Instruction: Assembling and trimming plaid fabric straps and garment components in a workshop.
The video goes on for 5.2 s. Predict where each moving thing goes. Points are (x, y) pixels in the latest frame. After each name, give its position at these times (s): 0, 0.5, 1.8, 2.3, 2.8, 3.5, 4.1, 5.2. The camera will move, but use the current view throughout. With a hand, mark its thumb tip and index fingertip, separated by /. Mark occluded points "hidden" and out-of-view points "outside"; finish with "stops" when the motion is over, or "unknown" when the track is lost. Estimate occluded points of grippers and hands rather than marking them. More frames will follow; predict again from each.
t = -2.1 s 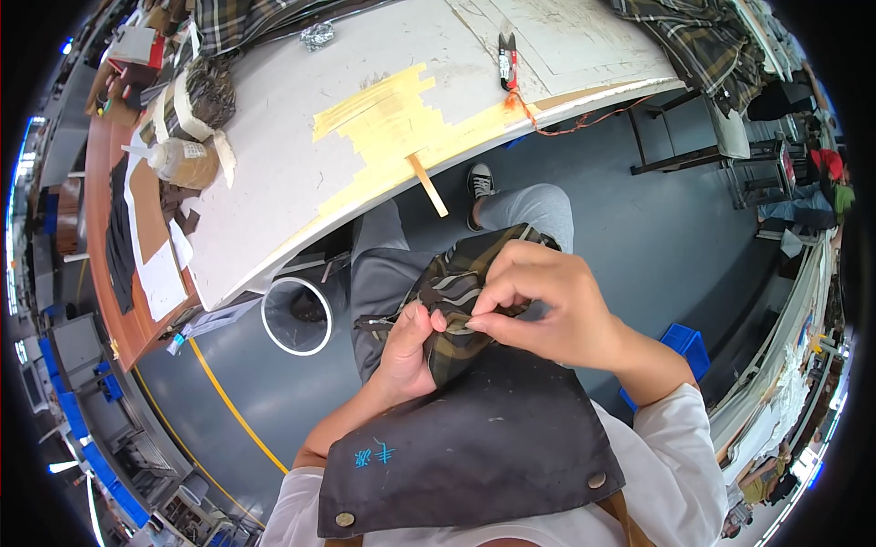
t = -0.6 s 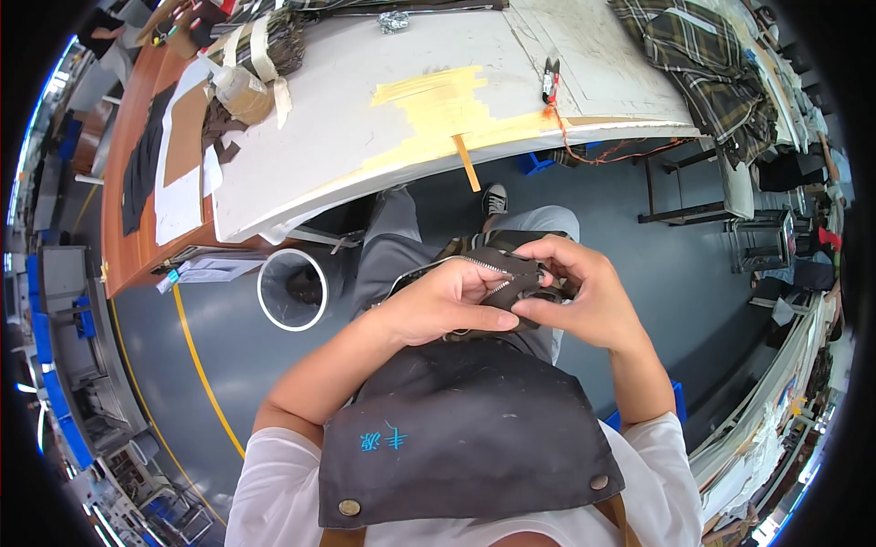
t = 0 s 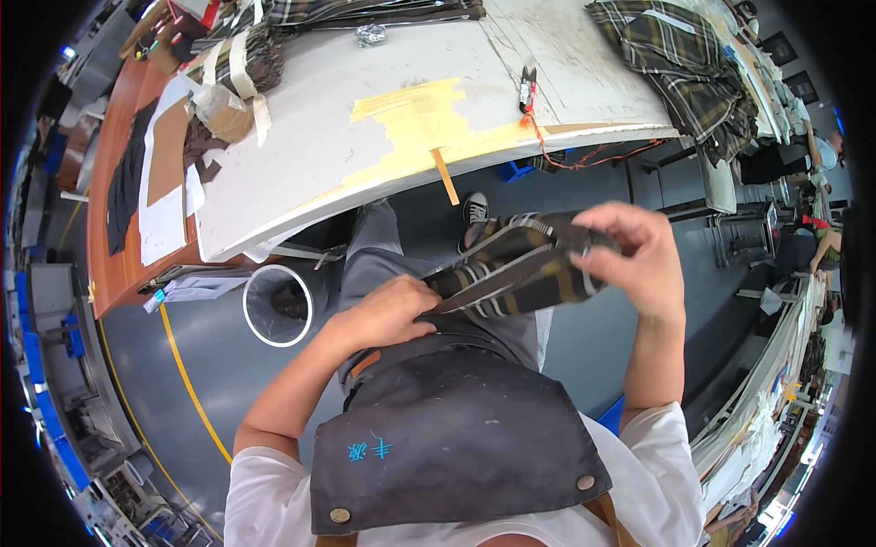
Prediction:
plaid fabric piece with zipper: (523, 271) (537, 322) (479, 285) (464, 267) (465, 263) (460, 255) (466, 253) (458, 258)
left hand: (435, 331)/(438, 312) (540, 320)/(561, 263) (463, 293)/(496, 277) (448, 259)/(474, 253) (447, 247)/(473, 246) (446, 232)/(472, 231) (448, 220)/(473, 225) (439, 210)/(432, 197)
right hand: (576, 251)/(574, 219) (577, 377)/(594, 274) (508, 280)/(506, 266) (481, 251)/(475, 243) (480, 246)/(483, 242) (480, 221)/(480, 225) (489, 233)/(495, 228) (460, 201)/(464, 196)

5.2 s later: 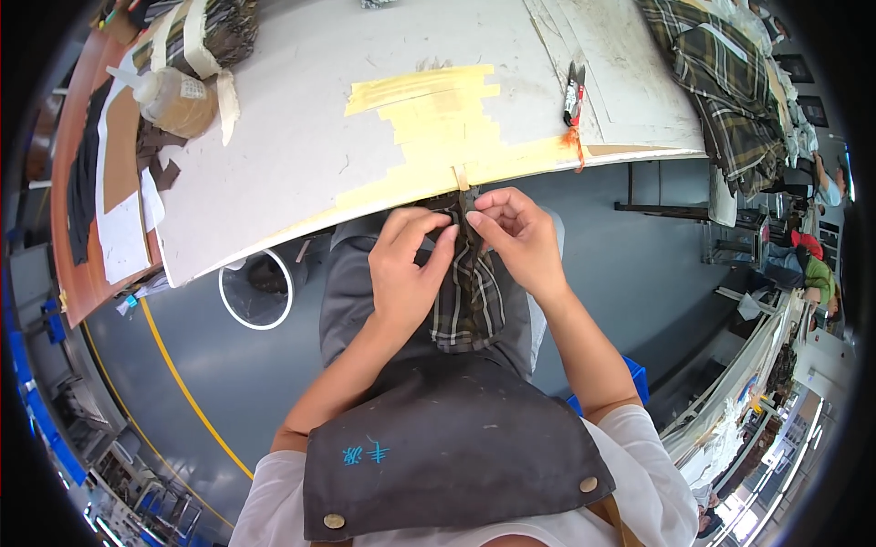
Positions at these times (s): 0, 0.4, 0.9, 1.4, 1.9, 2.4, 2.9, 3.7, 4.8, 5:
left hand: (447, 227)/(441, 211) (460, 231)/(461, 228) (469, 233)/(458, 222) (468, 234)/(458, 220) (462, 225)/(459, 219) (465, 223)/(463, 219) (463, 225)/(460, 218) (466, 221)/(463, 218) stops

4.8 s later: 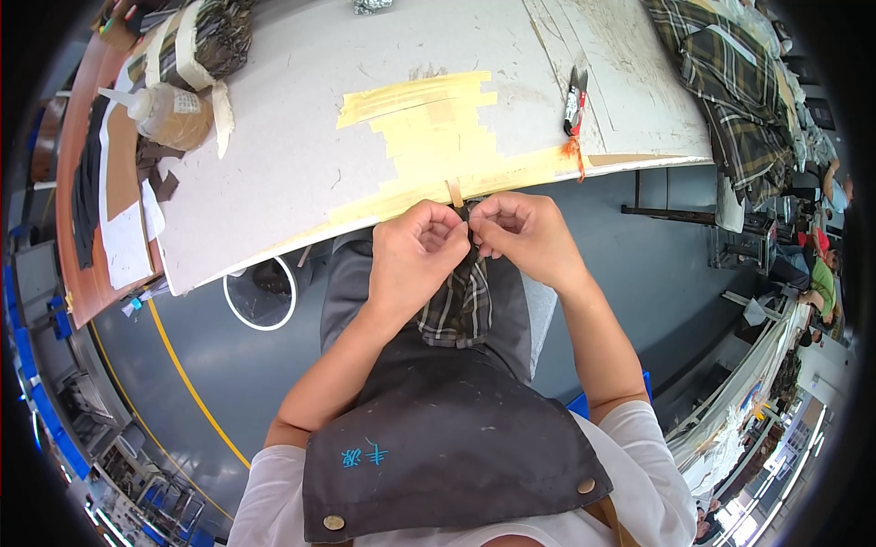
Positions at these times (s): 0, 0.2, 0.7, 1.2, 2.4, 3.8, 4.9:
red and black thread snips: (575, 103) (575, 103) (575, 103) (575, 103) (575, 103) (500, 262) (554, 94)
right hand: (475, 224)/(472, 225) (474, 224)/(472, 225) (478, 217)/(476, 218) (475, 221)/(476, 223) (477, 236)/(479, 228) (513, 239)/(489, 280) (484, 231)/(497, 219)

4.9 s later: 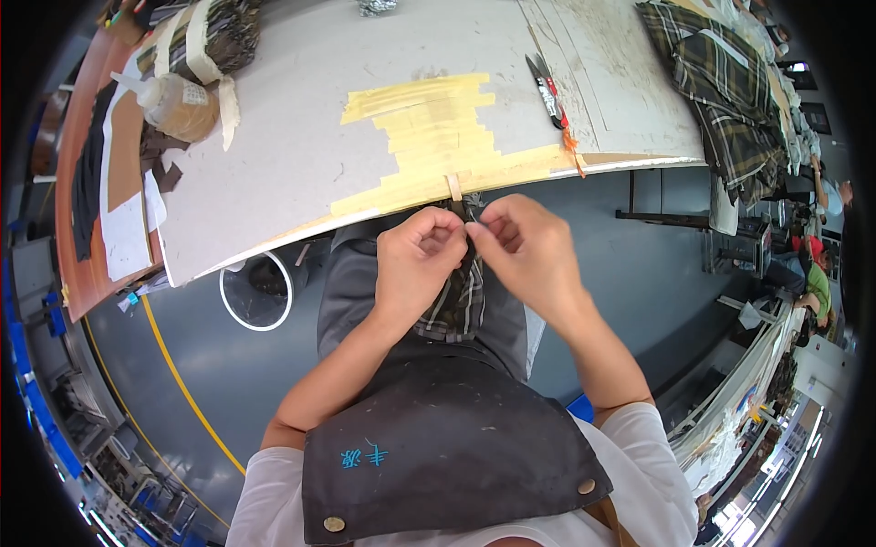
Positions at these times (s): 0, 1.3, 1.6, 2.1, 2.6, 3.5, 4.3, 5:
plaid fabric piece with zipper: (457, 291) (447, 284) (455, 285) (459, 285) (465, 282) (481, 360) (469, 362) (473, 390)
left hand: (460, 232)/(460, 232) (446, 224)/(450, 217) (450, 220)/(452, 215) (450, 220)/(452, 214) (447, 217)/(444, 210) (421, 395)/(469, 326) (402, 379)/(457, 325) (388, 384)/(458, 330)
right hand: (481, 226)/(494, 214) (471, 213)/(474, 211) (464, 208)/(471, 210) (463, 209)/(469, 207) (472, 219)/(480, 203) (536, 342)/(530, 336) (446, 384)/(449, 359) (470, 396)/(442, 372)

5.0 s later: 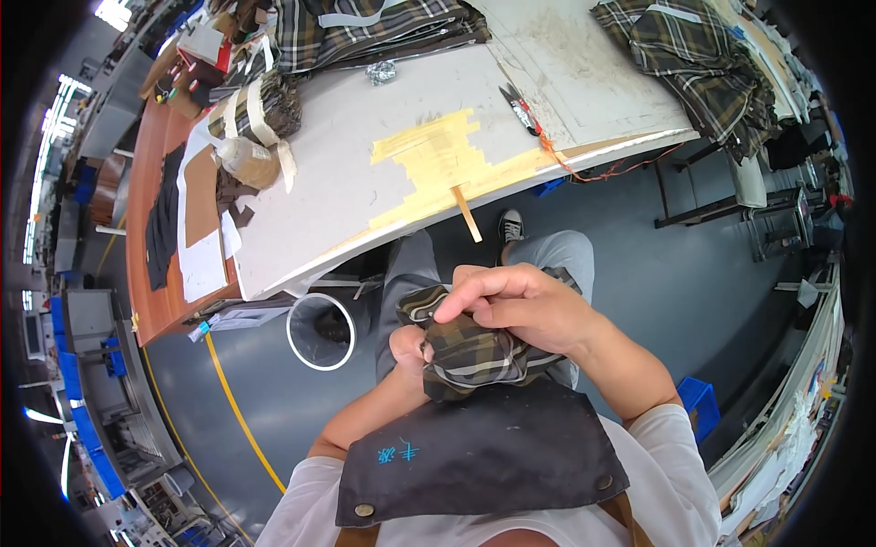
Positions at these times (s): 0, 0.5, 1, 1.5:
plaid fabric piece with zipper: (479, 345) (472, 327) outside outside
plaid fabric panel with white label: (664, 36) (664, 36) (664, 36) outside
left hand: (412, 350)/(468, 301) (478, 383)/(474, 316) outside (384, 20)/outside
right hand: (468, 338)/(443, 318) (502, 355)/(504, 325) (627, 67)/(627, 50) (718, 11)/(716, 2)

